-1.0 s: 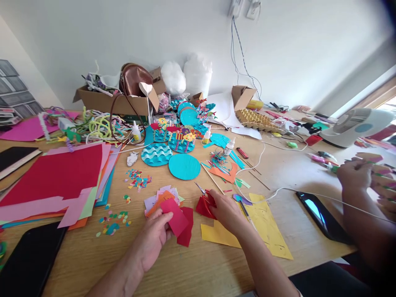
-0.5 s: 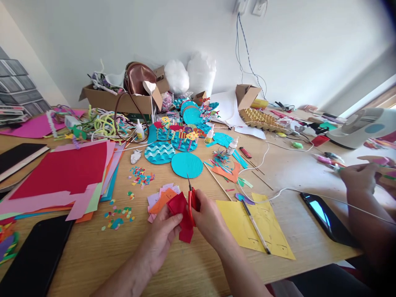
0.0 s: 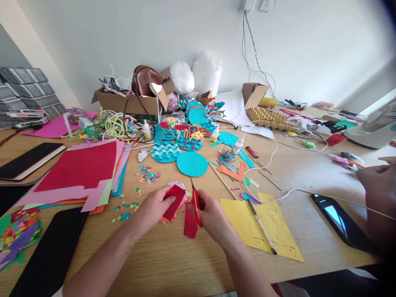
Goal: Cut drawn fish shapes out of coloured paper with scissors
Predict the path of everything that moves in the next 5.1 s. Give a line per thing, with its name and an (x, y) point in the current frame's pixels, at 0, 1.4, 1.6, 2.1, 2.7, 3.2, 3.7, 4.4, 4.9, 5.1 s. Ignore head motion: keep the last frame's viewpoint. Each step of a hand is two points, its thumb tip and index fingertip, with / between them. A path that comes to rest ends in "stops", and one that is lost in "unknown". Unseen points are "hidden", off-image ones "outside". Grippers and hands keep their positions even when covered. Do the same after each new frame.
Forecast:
red-handled scissors: (196, 202) (206, 201) (203, 202) (206, 185) (240, 206) (258, 217) (267, 216) (259, 218) (230, 226) (226, 217)
yellow sheet with drawn fish: (257, 225) (257, 225) (257, 225) (257, 225) (257, 225) (257, 225) (261, 224) hidden (230, 171) hidden
oblong red paper scrap: (191, 222) (184, 202) (181, 201) (170, 194) (167, 190) (166, 196) (166, 196) hidden hidden hidden
left hand: (175, 197)/(180, 193) (172, 199)/(182, 204) (166, 194)/(172, 186) (167, 191)/(166, 187) (180, 208)/(188, 204) (217, 230)/(220, 224) (204, 223)/(216, 222) (200, 185)/(192, 184) (191, 167)/(184, 160) (176, 167)/(166, 160)
right hand: (190, 206)/(193, 207) (196, 199)/(198, 206) (188, 206)/(195, 203) (193, 191)/(197, 187) (236, 209)/(239, 211) (260, 219)/(260, 221) (270, 222)/(267, 221) (260, 220)/(259, 223) (226, 215)/(218, 227) (219, 212)/(211, 216)

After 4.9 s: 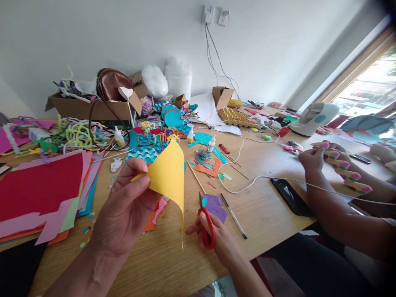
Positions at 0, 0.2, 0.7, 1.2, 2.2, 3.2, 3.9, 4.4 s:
red-handled scissors: (205, 221) (199, 214) (202, 197) (213, 190) (191, 207) (176, 262) (175, 254) (175, 258)
yellow sheet with drawn fish: (168, 177) (165, 187) (153, 192) (122, 204) (135, 233) (118, 268) stops
left hand: (153, 174)/(145, 168) (138, 176)/(126, 171) (145, 194)/(155, 184) (138, 197)/(144, 181) (146, 226)/(141, 198) (126, 240)/(121, 210) (124, 241)/(117, 208) (123, 244)/(119, 211)
right hand: (199, 212)/(195, 225) (193, 211)/(187, 216) (188, 194)/(192, 182) (202, 188)/(203, 190) (174, 202)/(177, 201) (170, 254)/(161, 273) (167, 250)/(166, 268) (168, 251)/(163, 269)

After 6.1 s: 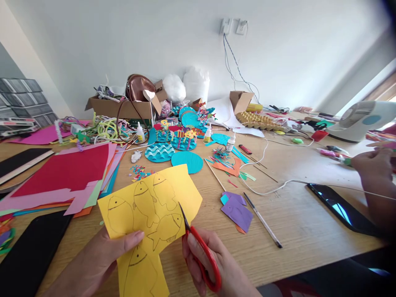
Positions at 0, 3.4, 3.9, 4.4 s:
right hand: (189, 231)/(185, 258) (187, 227)/(180, 262) (183, 226)/(180, 262) (184, 242)/(179, 259)

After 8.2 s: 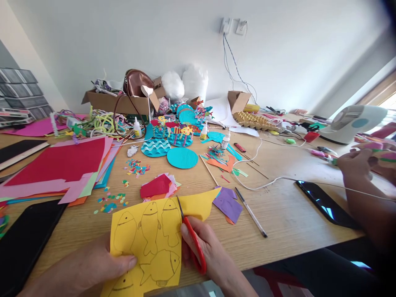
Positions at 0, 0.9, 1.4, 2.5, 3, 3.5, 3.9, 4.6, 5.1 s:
red-handled scissors: (190, 233) (201, 194) (202, 187) (205, 161) (197, 188) (185, 202) (190, 219) (208, 200) (204, 179)
yellow sheet with drawn fish: (147, 247) (154, 243) (151, 245) (151, 245) (151, 245) (151, 245) (151, 245) (162, 219) (157, 198)
plain yellow paper offcut: (199, 205) (196, 218) (197, 210) (184, 178) (48, 146) (42, 168) stops
left hand: (132, 259)/(148, 253) (138, 234)/(143, 197) (143, 236)/(155, 209) (186, 177)/(189, 171) (62, 141)/(63, 139) (98, 166)/(102, 166) (137, 214)/(145, 209) (141, 190)/(142, 190) (156, 206)/(162, 195)
right hand: (180, 221)/(184, 246) (208, 203)/(201, 191) (210, 193)/(203, 187) (208, 164)/(204, 163) (198, 192)/(195, 192) (193, 208)/(190, 209) (195, 226)/(194, 225) (193, 211)/(198, 204) (189, 188)/(195, 185)

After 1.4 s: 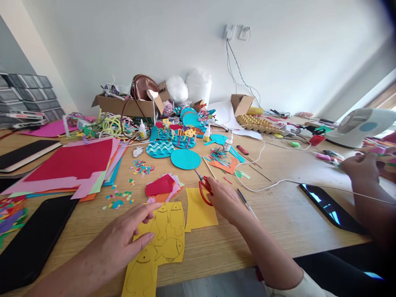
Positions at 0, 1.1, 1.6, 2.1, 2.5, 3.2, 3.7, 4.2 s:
red-handled scissors: (205, 187) (208, 162) (200, 187) (188, 200) (193, 217) (210, 198) (206, 178) (197, 242)
yellow sheet with drawn fish: (158, 239) (158, 239) (158, 239) (158, 239) (158, 239) (167, 214) (163, 194) (151, 174)
plain yellow paper offcut: (200, 210) (188, 177) (65, 146) (63, 164) stops
left hand: (149, 230)/(160, 207) (189, 176)/(193, 171) (76, 141)/(76, 139) (108, 165)/(111, 165) (143, 211)/(150, 206) (148, 187)/(149, 187) (162, 202)/(166, 193) (151, 180)/(155, 171)
right hand: (212, 194)/(206, 187) (211, 164)/(207, 163) (201, 191)/(198, 191) (196, 207)/(193, 208) (197, 225)/(196, 223) (196, 209)/(201, 203) (193, 186)/(198, 184) (187, 235)/(198, 256)

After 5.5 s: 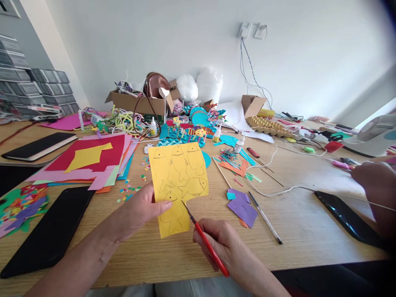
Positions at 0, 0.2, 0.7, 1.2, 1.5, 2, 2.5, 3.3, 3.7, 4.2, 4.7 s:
red-handled scissors: (203, 236) (202, 236) (201, 236) (199, 238) (198, 239) (197, 239) (200, 231) (196, 243) (192, 251) (193, 248) (195, 249)
yellow sheet with drawn fish: (177, 183) (179, 186) (181, 190) (184, 196) (185, 201) (185, 204) (179, 200) (173, 183) (175, 188) (175, 189) (176, 191)
left hand: (177, 200)/(183, 182) (178, 205)/(184, 184) (178, 211)/(189, 190) (177, 219)/(192, 198) (177, 222)/(193, 208) (172, 228)/(195, 212) (177, 200)/(177, 203) (176, 181)/(177, 176) (177, 184)/(180, 176) (178, 186)/(180, 177) (180, 192)/(180, 188)
right hand: (191, 231)/(203, 251) (191, 229)/(199, 249) (190, 231)/(201, 252) (188, 231)/(203, 252) (188, 232)/(199, 252) (188, 234)/(199, 253) (193, 228)/(204, 243) unknown

